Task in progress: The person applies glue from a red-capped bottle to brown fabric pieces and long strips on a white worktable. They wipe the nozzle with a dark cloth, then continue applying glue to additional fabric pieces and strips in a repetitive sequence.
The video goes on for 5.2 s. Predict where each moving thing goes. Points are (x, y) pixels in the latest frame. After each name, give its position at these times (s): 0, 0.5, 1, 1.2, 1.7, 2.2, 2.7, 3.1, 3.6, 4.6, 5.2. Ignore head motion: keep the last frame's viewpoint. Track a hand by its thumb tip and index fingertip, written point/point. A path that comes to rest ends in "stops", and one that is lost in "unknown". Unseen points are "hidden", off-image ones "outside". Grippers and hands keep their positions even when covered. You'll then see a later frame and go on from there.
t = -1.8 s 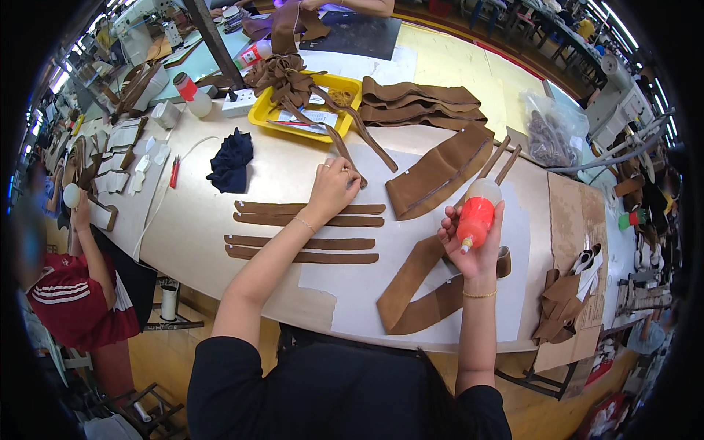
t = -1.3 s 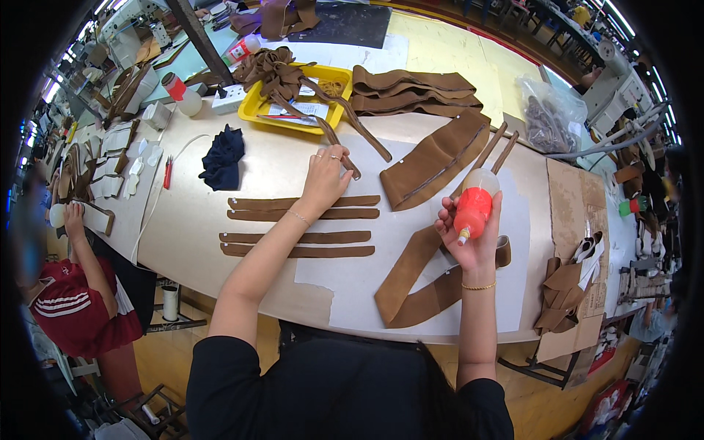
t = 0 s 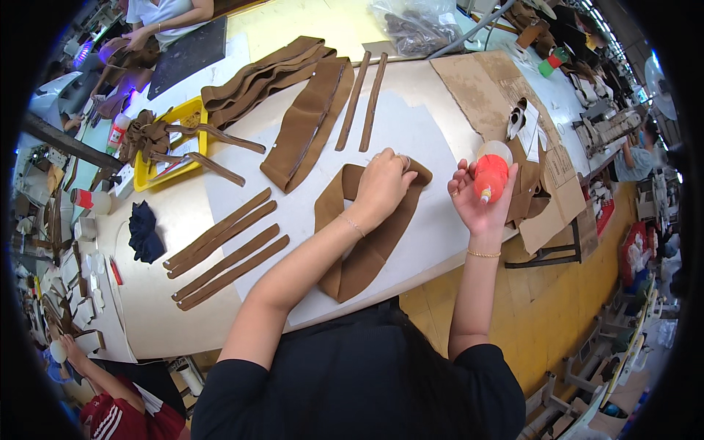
glue bottle with red cap: (492, 172) (483, 167) (486, 146) (479, 132) (436, 126) (426, 129) (425, 135) (436, 158) (468, 188) (423, 121) (448, 118)
wide brown fabric loop: (376, 233) (368, 258) (360, 215) (357, 218) (353, 226) (352, 225) (352, 224) (348, 221) (353, 232) (347, 223) (353, 227)
left hand: (416, 173)/(402, 169) (376, 238)/(386, 236) (360, 222)/(365, 189) (366, 242)/(364, 194) (360, 248)/(362, 198) unknown
right hand: (517, 166)/(477, 168) (509, 159)/(466, 163) (518, 138)/(466, 142) (519, 130)/(459, 119) (447, 146)/(433, 98) (434, 152)/(417, 111) (435, 152)/(414, 112) (444, 184)/(430, 127) (520, 194)/(433, 174) (444, 125)/(405, 123) (487, 105)/(413, 116)

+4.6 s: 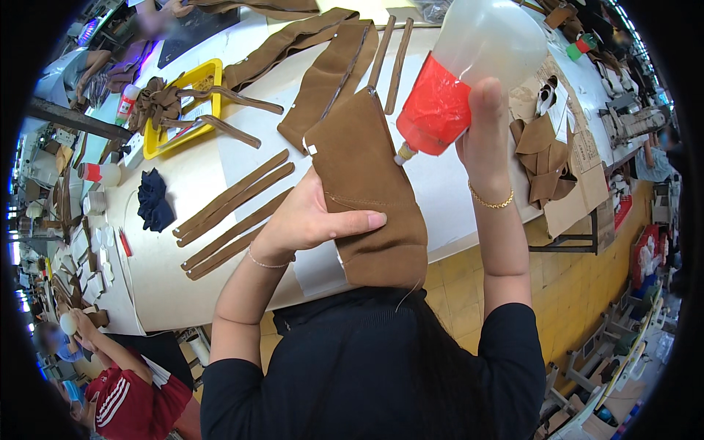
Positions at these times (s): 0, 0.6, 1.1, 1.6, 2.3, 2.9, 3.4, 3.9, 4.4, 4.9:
glue bottle with red cap: (464, 75) (485, 80) (453, 28) (455, 27) (451, 27) (430, 32) (444, 31) (453, 62) (470, 46) (457, 83)
wide brown fabric loop: (368, 189) (372, 194) (356, 183) (343, 183) (339, 182) (340, 188) (338, 185) (337, 181) (335, 179) (331, 174)
left hand: (385, 221)/(378, 152) (370, 205)/(377, 174) (374, 229)/(368, 169) (317, 165)/(337, 149) (367, 232)/(354, 167) (368, 243)/(352, 170) (366, 236)/(349, 166) (368, 226)/(346, 154) (364, 221)/(343, 156) (359, 213)/(341, 150)
right hand: (492, 78)/(442, 78) (528, 70)/(447, 75) (473, 17)/(427, 24) (474, 17)/(430, 24) (543, 40)/outside (470, 25)/(411, 2) (492, 20)/(436, 4) (491, 61)/(447, 23) (494, 59)/(445, 11) (486, 106)/(443, 42)

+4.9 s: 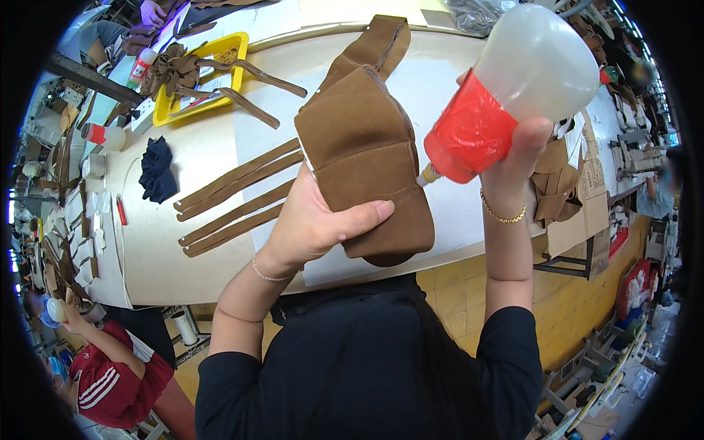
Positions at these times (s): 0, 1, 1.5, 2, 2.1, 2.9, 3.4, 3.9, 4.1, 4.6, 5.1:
glue bottle with red cap: (504, 99) (516, 48) (484, 46) (504, 97) (510, 110) (571, 87) (534, 81) (538, 138) (544, 144) (555, 97) (541, 137)
wide brown fabric loop: (365, 165) (383, 178) (381, 179) (378, 175) (378, 173) (403, 163) (403, 173) (401, 170) (404, 167) (416, 168) (406, 163)
left hand: (391, 209)/(377, 142) (412, 217)/(404, 166) (413, 226)/(405, 174) (415, 217)/(406, 161) (414, 216)/(405, 159) (415, 226)/(421, 143) (420, 232)/(425, 153) (427, 233)/(422, 134) (428, 222)/(421, 134) (437, 223)/(430, 140) (430, 222)/(421, 129)
right hand: (535, 127)/(491, 56) (561, 57)/(502, 31) (521, 40)/(474, 16) (540, 113)/(476, 60) (550, 136)/(482, 67) (633, 123)/(543, 44) (587, 106)/(535, 41) (568, 188)/(510, 80) (574, 197)/(524, 94) (595, 125)/(537, 53) (567, 175)/(517, 77)

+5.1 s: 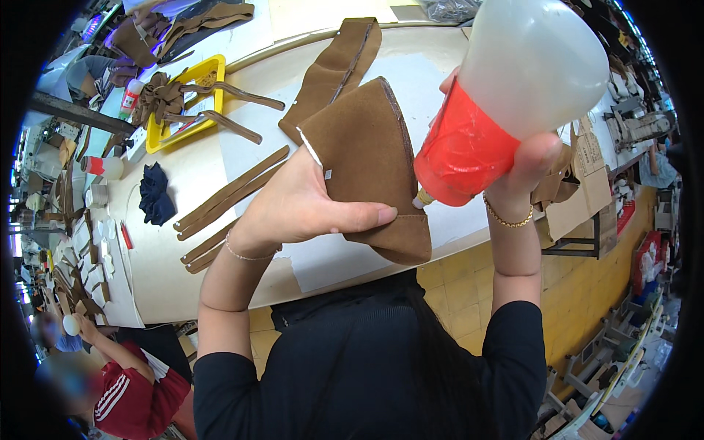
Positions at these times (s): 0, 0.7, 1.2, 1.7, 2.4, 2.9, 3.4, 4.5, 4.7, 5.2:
glue bottle with red cap: (500, 112) (419, 114) (357, 112) outside outside outside outside (409, 6) outside outside
wide brown fabric loop: (364, 163) (230, 121) (159, 159) (288, 28) (303, 32) (301, 30) (314, 30) stops
wide brown fabric loop: (336, 68) (336, 68) (336, 68) (336, 68) (336, 68) (336, 68) (336, 68) (342, 77) (332, 46) (302, 2)
right hand: (525, 148)/(472, 55) (454, 90)/(381, 103) (391, 82)/(334, 115) outside outside outside outside outside/(399, 5) outside outside

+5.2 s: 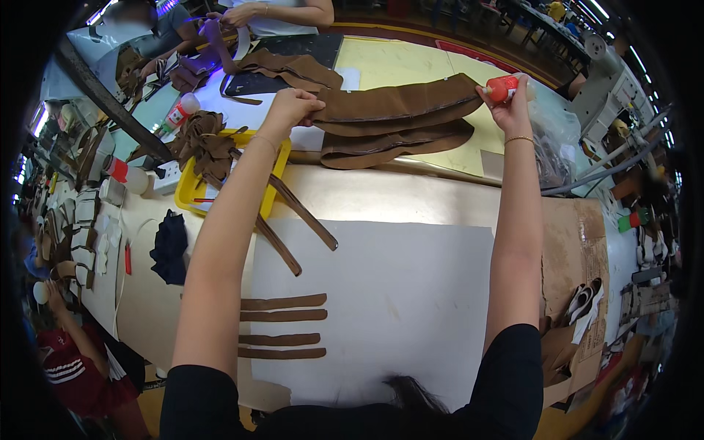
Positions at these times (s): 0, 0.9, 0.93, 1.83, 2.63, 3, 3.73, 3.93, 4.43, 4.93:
glue bottle with red cap: (506, 89) (526, 252) (526, 261) (505, 300) (495, 296) (507, 302) (515, 299) (506, 304) (421, 346) (460, 370)
narrow brown fabric strip: (268, 304) (268, 304) (268, 304) (268, 304) (249, 292) (260, 294) (235, 323) (239, 333) (377, 300) (382, 296)
narrow brown fabric strip: hidden hidden hidden hidden hidden (254, 263) (260, 286) (252, 311) (357, 390) (378, 300)
left hand: (323, 105)/(318, 105) (154, 242)/(165, 254) (148, 256)/(162, 268) (175, 271)/(170, 269) (177, 275)/(170, 271) (187, 276)/(181, 270) (186, 282)/(184, 272) (192, 308)/(195, 290) (369, 412)/(378, 397) (380, 230)/(379, 222)
right hand: (525, 76)/(500, 80) (549, 238)/(510, 238) (549, 254)/(511, 254) (532, 303)/(495, 285) (524, 296)/(486, 278) (532, 302)/(499, 289) (539, 300)/(506, 291) (536, 302)/(497, 290) (477, 325)/(395, 357) (493, 357)/(444, 369)

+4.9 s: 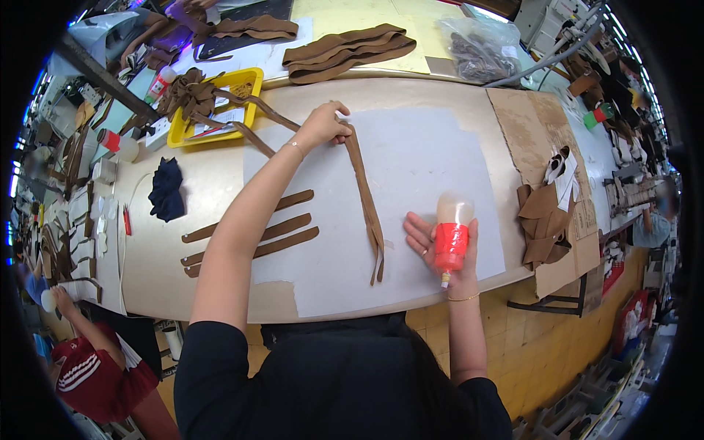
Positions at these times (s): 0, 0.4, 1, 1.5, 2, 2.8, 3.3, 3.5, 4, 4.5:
glue bottle with red cap: (452, 234) (439, 177) (465, 274) (506, 166) (429, 92) (429, 93) (420, 95) (431, 94) (430, 99) (432, 104)
narrow brown fabric strip: (365, 196) (376, 194) (419, 204) (413, 205) (419, 208) stops
left hand: (349, 129)/(347, 124) (396, 142)/(394, 140) (410, 127)/(405, 127) (405, 161)/(404, 141) stops
right hand: (480, 218)/(435, 234) (474, 158)/(416, 180) (490, 256)/(443, 264) (515, 165)/(495, 158) (407, 97)/(422, 96) (410, 96)/(423, 96) (400, 105)/(418, 97) (411, 97)/(426, 97) (411, 99)/(425, 100) (414, 106)/(428, 106)

